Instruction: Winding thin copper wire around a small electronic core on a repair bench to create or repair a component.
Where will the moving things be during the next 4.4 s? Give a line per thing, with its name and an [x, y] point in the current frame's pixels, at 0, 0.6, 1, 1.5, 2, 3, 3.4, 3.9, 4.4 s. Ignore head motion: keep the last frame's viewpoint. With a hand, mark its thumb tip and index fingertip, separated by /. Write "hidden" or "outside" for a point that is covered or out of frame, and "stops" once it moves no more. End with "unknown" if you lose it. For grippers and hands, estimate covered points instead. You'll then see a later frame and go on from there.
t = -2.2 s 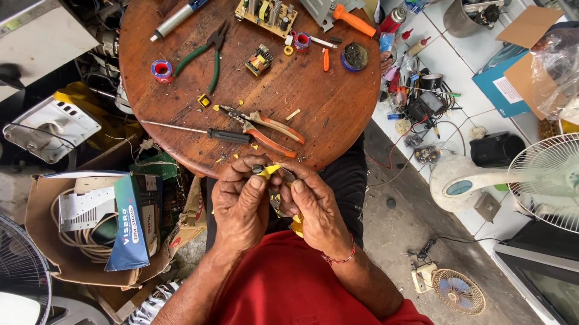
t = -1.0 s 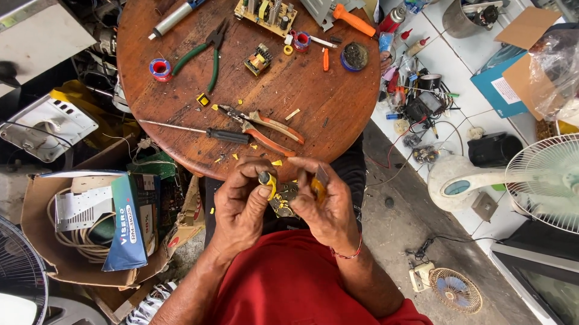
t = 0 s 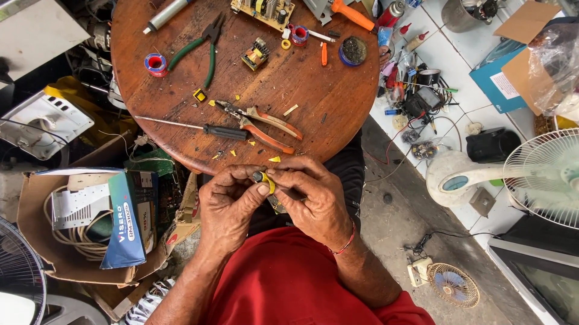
small dark ferrite core coil: [260, 178] [260, 176] [264, 176] [269, 177] [276, 183] [266, 171] [267, 173] [266, 168] [260, 173]
yellow utility knife: [301, 190] [304, 189] [306, 188] [310, 188] [316, 188] [305, 170] [301, 173] [295, 177] [302, 190]
strip of yellow tape: [269, 183] [269, 185] [279, 178] [284, 178] [291, 177] [270, 173] [269, 175] [268, 167] [263, 172]
left hand: [269, 184]/[262, 171] [268, 180]/[266, 167] [268, 182]/[270, 174] [291, 199]/[275, 170] [280, 185]/[278, 170] [261, 173]/[264, 161] [268, 181]/[264, 160] [266, 166]/[273, 152] [249, 169]/[257, 167]
right hand: [276, 180]/[270, 175] [271, 190]/[268, 174] [280, 177]/[274, 172] [290, 172]/[285, 169] [301, 171]/[296, 170] [304, 176]/[295, 170] [285, 181]/[274, 167] [274, 171]/[271, 166] [278, 190]/[263, 163]

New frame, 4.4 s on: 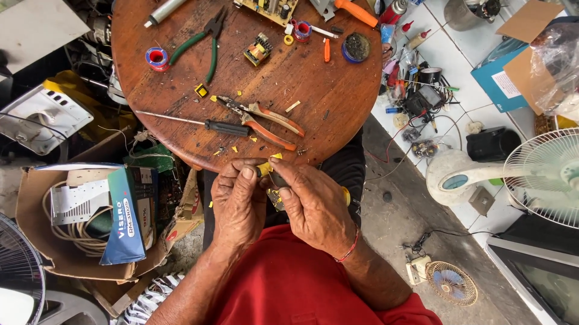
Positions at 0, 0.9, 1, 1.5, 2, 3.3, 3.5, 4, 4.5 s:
strip of yellow tape: [265, 169] [262, 174] [262, 174] [262, 170] [264, 176] [282, 177] stops
left hand: [252, 166]/[259, 164] [258, 167]/[257, 169] [257, 167]/[256, 168] [256, 171]/[252, 176] [255, 172]/[257, 173] [269, 178]/[279, 178] [275, 184]/[283, 170] [271, 172]/[283, 172] [269, 168]/[277, 164]
right hand: [281, 187]/[266, 159] [279, 191]/[262, 166] [279, 191]/[262, 166] [282, 186]/[260, 161] [282, 204]/[287, 155] [288, 177]/[283, 180] [294, 173]/[286, 177] [298, 178]/[292, 176] [297, 179]/[289, 178]

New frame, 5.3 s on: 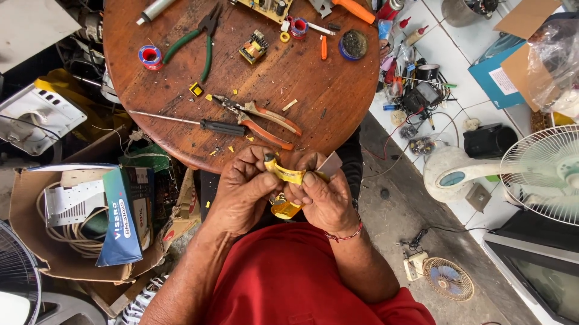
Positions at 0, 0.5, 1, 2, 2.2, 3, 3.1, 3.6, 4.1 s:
small dark ferrite core coil: [270, 161] [266, 141] [260, 134] [304, 135] [306, 132] [304, 148] [304, 152] [298, 160] [284, 152]
yellow utility knife: [303, 188] [300, 176] [303, 170] [324, 165] [327, 162] [334, 177] [332, 180] [326, 175] [335, 175]
strip of yellow tape: [288, 174] [283, 150] [281, 134] [316, 135] [318, 133] [320, 148] [320, 152] [312, 145] [304, 153]
left hand: [272, 175]/[278, 161] [266, 140]/[273, 145] [230, 127]/[268, 136] [218, 103]/[244, 102] [246, 118]/[239, 90] [306, 168]/[298, 131] [304, 161]/[303, 138] [299, 162]/[304, 149] [288, 159]/[284, 142]
right hand: [307, 175]/[301, 174] [301, 155]/[295, 150] [302, 137]/[293, 140] [329, 140]/[329, 142] [332, 138]/[333, 141] [342, 149]/[331, 145] [338, 151]/[326, 145] [328, 145]/[319, 140] [348, 156]/[328, 138]

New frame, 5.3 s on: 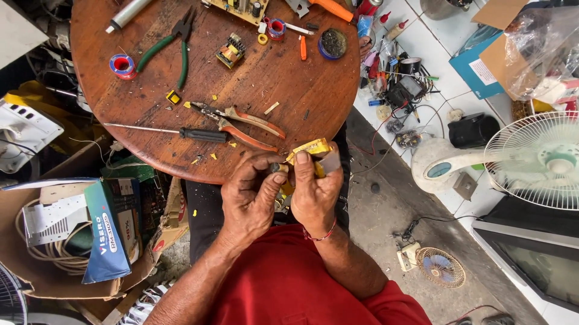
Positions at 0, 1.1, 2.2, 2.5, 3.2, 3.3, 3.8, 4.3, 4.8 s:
small dark ferrite core coil: [276, 168] [275, 168] [260, 174] [230, 178] [203, 170] [213, 160] [241, 149] [251, 153] [256, 161]
yellow utility knife: [312, 173] [327, 170] [340, 168] [354, 163] hidden hidden hidden [300, 171] [306, 178]
strip of yellow tape: [308, 149] [332, 142] [340, 148] [337, 154] [333, 120] [316, 119] [259, 150] [168, 198] [168, 198]
thin copper wire: hidden [296, 159] [294, 166] [284, 170] [253, 154] [262, 143] [269, 121] [286, 153] [318, 151]
left hand: [280, 173]/[278, 161] [276, 173]/[279, 159] [261, 176]/[269, 166] [228, 175]/[238, 169] [199, 168]/[209, 157] [211, 160]/[215, 145] [237, 149]/[241, 128] [254, 157]/[253, 139] [259, 168]/[262, 149]
right hand: [305, 151]/[304, 149] [322, 149]/[324, 149] [332, 148]/[331, 150] [348, 149]/[344, 145] [343, 117]/[344, 120] [327, 116]/[329, 117] [311, 126]/[298, 109] [267, 159]/[263, 155] [300, 153]/[296, 153]

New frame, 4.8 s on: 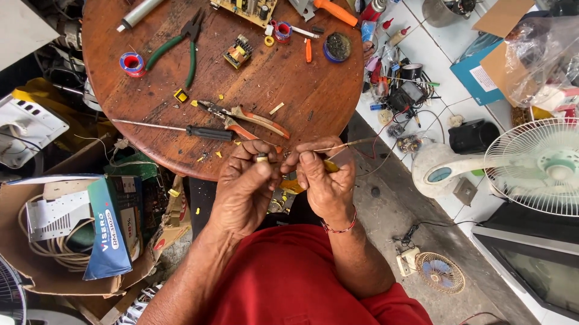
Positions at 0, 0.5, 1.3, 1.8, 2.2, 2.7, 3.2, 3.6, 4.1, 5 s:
small dark ferrite core coil: [262, 158] [268, 154] [259, 156] [262, 152] [259, 156] [263, 155] [263, 154] [265, 155] [271, 162] [281, 165]
yellow utility knife: [312, 176] [328, 174] [346, 174] [363, 170] hidden hidden hidden [337, 163] [336, 170] [311, 181]
thin copper wire: [324, 149] [333, 153] [345, 155] [363, 150] [329, 151] [291, 153] [301, 147] [304, 147] [310, 150] [343, 139]
left hand: [266, 165]/[269, 147] [271, 161]/[273, 145] [265, 161]/[268, 146] [259, 158]/[265, 142] [267, 158]/[269, 147] [265, 159]/[268, 143] [257, 154]/[266, 137] [258, 157]/[266, 141] [267, 161]/[273, 151] [283, 172]/[281, 158]
right hand: [307, 151]/[302, 151] [326, 153]/[321, 151] [352, 152]/[348, 147] [375, 148]/[370, 142] [296, 158]/[289, 146] [299, 153]/[293, 149] [312, 145]/[309, 142] [317, 142]/[316, 140] [324, 144]/[322, 145] [311, 151]/[304, 154]

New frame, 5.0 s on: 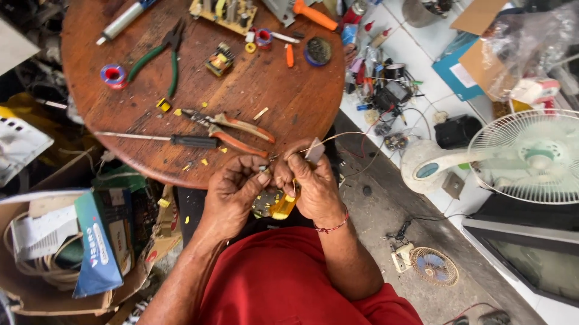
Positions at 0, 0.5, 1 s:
small dark ferrite core coil: [265, 169] [264, 186] [276, 185]
yellow utility knife: [295, 183] [299, 193] [316, 196]
left hand: [267, 176]/[266, 162] [269, 190]/[269, 178] [276, 191]/[279, 179]
right hand: [293, 154]/[287, 157] [293, 163]/[288, 166] [310, 168]/[307, 166]

